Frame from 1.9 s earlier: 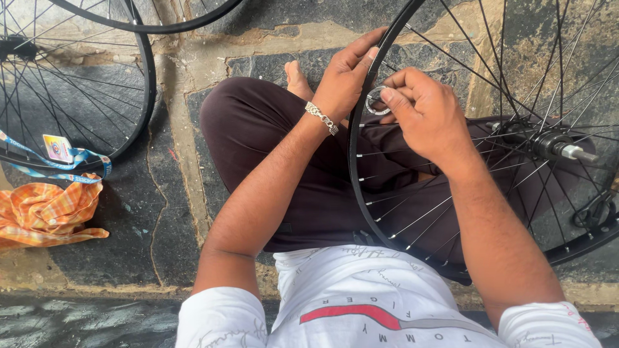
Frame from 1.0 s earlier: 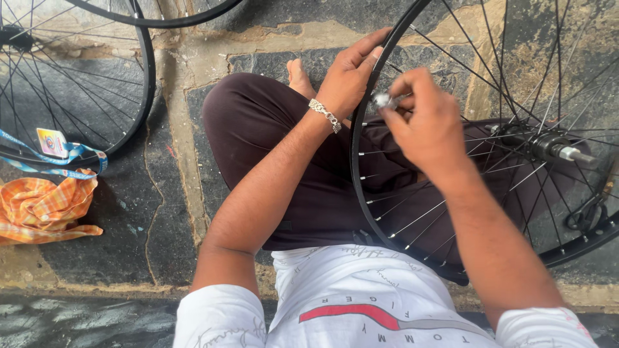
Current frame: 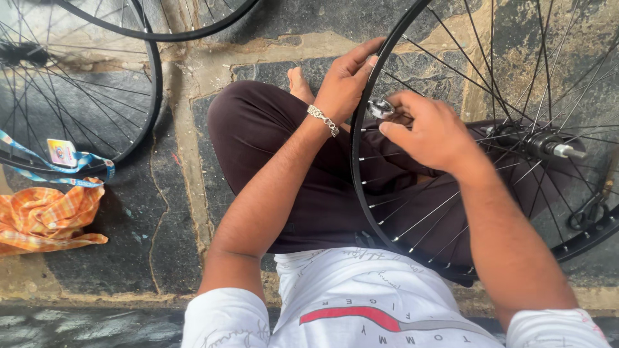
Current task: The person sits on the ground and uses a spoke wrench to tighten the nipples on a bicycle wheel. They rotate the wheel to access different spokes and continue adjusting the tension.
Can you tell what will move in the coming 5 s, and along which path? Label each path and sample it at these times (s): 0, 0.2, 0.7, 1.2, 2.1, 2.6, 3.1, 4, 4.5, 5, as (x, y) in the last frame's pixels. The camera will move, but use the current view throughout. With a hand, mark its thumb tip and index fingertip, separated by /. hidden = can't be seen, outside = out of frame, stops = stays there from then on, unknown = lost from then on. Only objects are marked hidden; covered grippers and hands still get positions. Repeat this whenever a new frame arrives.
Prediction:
black spoked bicycle wheel: (532, 141) (528, 145) (528, 141) (537, 135) (531, 139) (535, 135) (543, 136) (545, 136) (538, 141) (531, 142)
round silver spoke wrench: (381, 108) (381, 108) (384, 104) (387, 98) (396, 75) (400, 71) (409, 71) (397, 76) (408, 76) (399, 68)
left hand: (376, 60)/(383, 39) (377, 60)/(385, 39) (378, 60)/(385, 40) (368, 98)/(364, 73) (379, 95)/(377, 62) (375, 98)/(377, 68) (374, 101)/(375, 71) (381, 100)/(382, 73) (379, 101)/(383, 71) (370, 96)/(370, 72)
right hand: (383, 124)/(392, 108) (381, 123)/(385, 108) (381, 116)/(394, 103) (384, 101)/(396, 92) (394, 81)/(405, 63) (396, 84)/(403, 68) (400, 87)/(409, 80) (391, 84)/(401, 81) (407, 83)/(420, 66) (398, 74)/(409, 73)

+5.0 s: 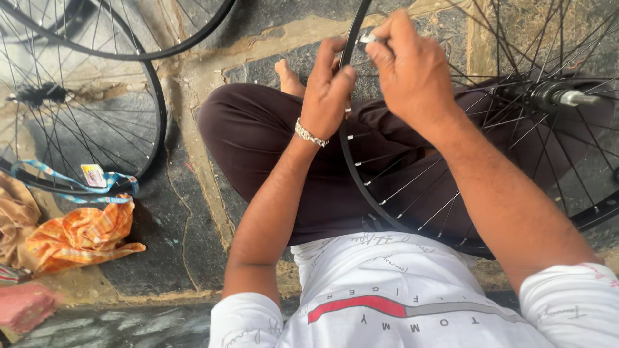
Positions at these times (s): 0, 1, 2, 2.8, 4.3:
black spoked bicycle wheel: (537, 95) (519, 96) (518, 96) (511, 89) (546, 84)
round silver spoke wrench: (369, 38) (351, 66) (352, 70) (361, 65) (360, 66)
left hand: (349, 73)/(346, 46) (346, 63)/(347, 30) (343, 62)/(345, 30) (347, 81)/(333, 61) (345, 75)/(338, 63)
right hand: (369, 45)/(382, 41) (351, 63)/(357, 53) (350, 85)/(356, 54) (362, 79)/(372, 56) (358, 71)/(373, 67)

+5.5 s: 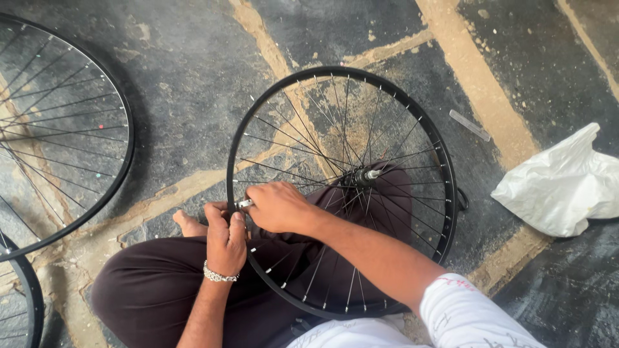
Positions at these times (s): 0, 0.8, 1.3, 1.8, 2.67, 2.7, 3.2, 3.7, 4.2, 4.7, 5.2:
black spoked bicycle wheel: (354, 181) (362, 182) (350, 202) (363, 177) (354, 180) (354, 179) (343, 181) (343, 182) (340, 182) stops
round silver spoke wrench: (245, 204) (245, 202) (271, 187) (253, 196) (246, 198) (244, 199) (241, 186) (245, 185) (247, 184) (251, 198) (239, 196)
left hand: (238, 214)/(232, 210) (247, 224)/(246, 221) (256, 198)/(242, 186) (246, 206)/(236, 198) (236, 210)/(233, 208) (236, 210)/(233, 208) (237, 198)/(226, 189) (243, 202)/(230, 191) (246, 212)/(231, 190) (237, 208)/(233, 183) (232, 191)/(228, 167)
right hand: (247, 209)/(257, 202) (246, 210)/(245, 197) (275, 196)/(275, 181) (262, 199)/(260, 192) (247, 207)/(246, 189) (247, 207)/(246, 188) (242, 181)/(243, 175) (249, 181)/(255, 177) (255, 175)/(261, 178) (254, 198)/(261, 191) (240, 187)/(244, 185)

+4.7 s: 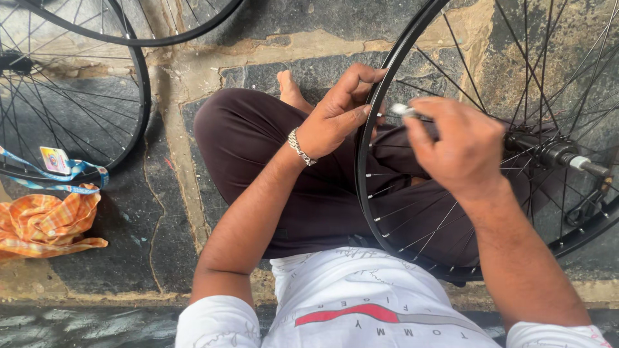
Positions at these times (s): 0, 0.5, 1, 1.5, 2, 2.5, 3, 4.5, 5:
black spoked bicycle wheel: (542, 150) (536, 142) (526, 139) (521, 139) (517, 142) (514, 143) (516, 143) (536, 134) (535, 138)
round silver spoke wrench: (402, 110) (386, 98) (380, 74) (376, 75) (378, 77) (373, 84) (376, 83) (382, 71) (395, 61)
left hand: (371, 110)/(382, 76) (373, 85)/(382, 49) (368, 59)/(378, 22) (366, 62)/(374, 26) (364, 64)/(374, 26) (365, 64)/(374, 32) (366, 64)/(375, 26) (366, 81)/(363, 63) (371, 93)/(367, 55)
right hand: (406, 112)/(422, 107) (395, 88)/(398, 85) (386, 60)/(380, 65) (383, 62)/(378, 63) (385, 65)/(380, 71) (372, 89)/(382, 81) (374, 86)/(383, 63) (386, 77)/(399, 70) (386, 78)/(389, 68)

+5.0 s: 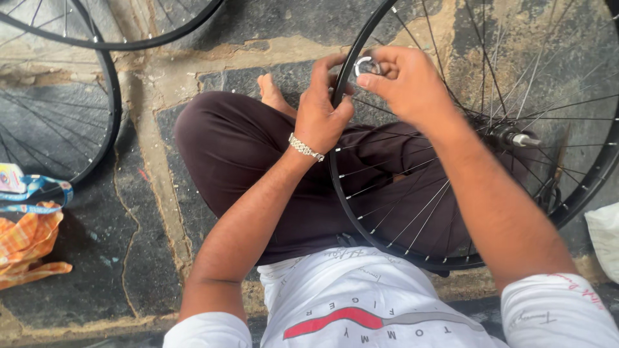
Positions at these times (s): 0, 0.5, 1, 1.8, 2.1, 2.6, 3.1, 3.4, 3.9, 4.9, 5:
black spoked bicycle wheel: (493, 134) (489, 136) (496, 126) (480, 139) (474, 138) (472, 141) (471, 140) (471, 139) (472, 137) (475, 139) (476, 141)
round silver spoke wrench: (368, 68) (366, 70) (371, 62) (407, 22) (350, 76) (347, 80) (353, 86) (346, 84) (351, 83) stops
left hand: (347, 98)/(342, 61) (347, 99)/(347, 60) (344, 80)/(351, 55) (338, 69)/(345, 35) (338, 72)/(343, 40) (336, 73)/(342, 41) (338, 72)/(344, 40) stops
right hand: (360, 83)/(362, 74) (366, 65)/(372, 55) (377, 55)/(381, 56) (399, 45)/(409, 38) (354, 83)/(363, 81) (345, 87)/(355, 82) (347, 86)/(360, 68) (340, 104)/(342, 83) (350, 88)/(357, 70) (359, 103)/(358, 89) (367, 88)/(367, 92)

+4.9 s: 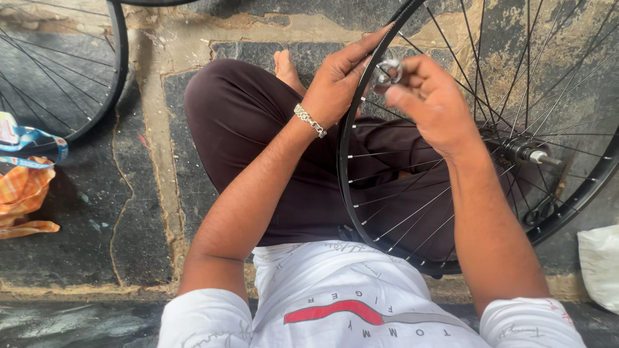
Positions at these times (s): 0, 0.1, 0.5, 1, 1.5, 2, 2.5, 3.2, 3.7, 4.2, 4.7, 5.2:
black spoked bicycle wheel: (506, 147) (505, 150) (508, 147) (506, 148) (511, 147) (510, 147) (504, 148) (505, 144) (500, 148) (500, 142) (523, 140) (531, 151)
round silver spoke wrench: (387, 72) (389, 75) (388, 77) (388, 74) (387, 77) (390, 75) (385, 73) (396, 71) (371, 104) (368, 98) (383, 102) (448, 83)
left hand: (374, 61)/(387, 30) (375, 62)/(388, 31) (377, 65)/(389, 29) (375, 65)/(386, 33) (373, 65)/(386, 33) (374, 67)/(386, 35) (372, 66)/(383, 35) (372, 64)/(382, 32) (372, 62)/(386, 31) (373, 55)/(386, 23) (369, 67)/(384, 38) (399, 93)/(389, 76)
right hand: (392, 94)/(394, 80) (401, 81)/(400, 85) (388, 81)/(394, 67) (392, 79)/(392, 84) (380, 83)/(386, 86) (392, 93)/(393, 79) (380, 87)/(391, 83) (380, 86)/(398, 62) (374, 88)/(372, 100) (375, 107)/(375, 103) (391, 107)/(403, 98) (444, 105)/(453, 92)

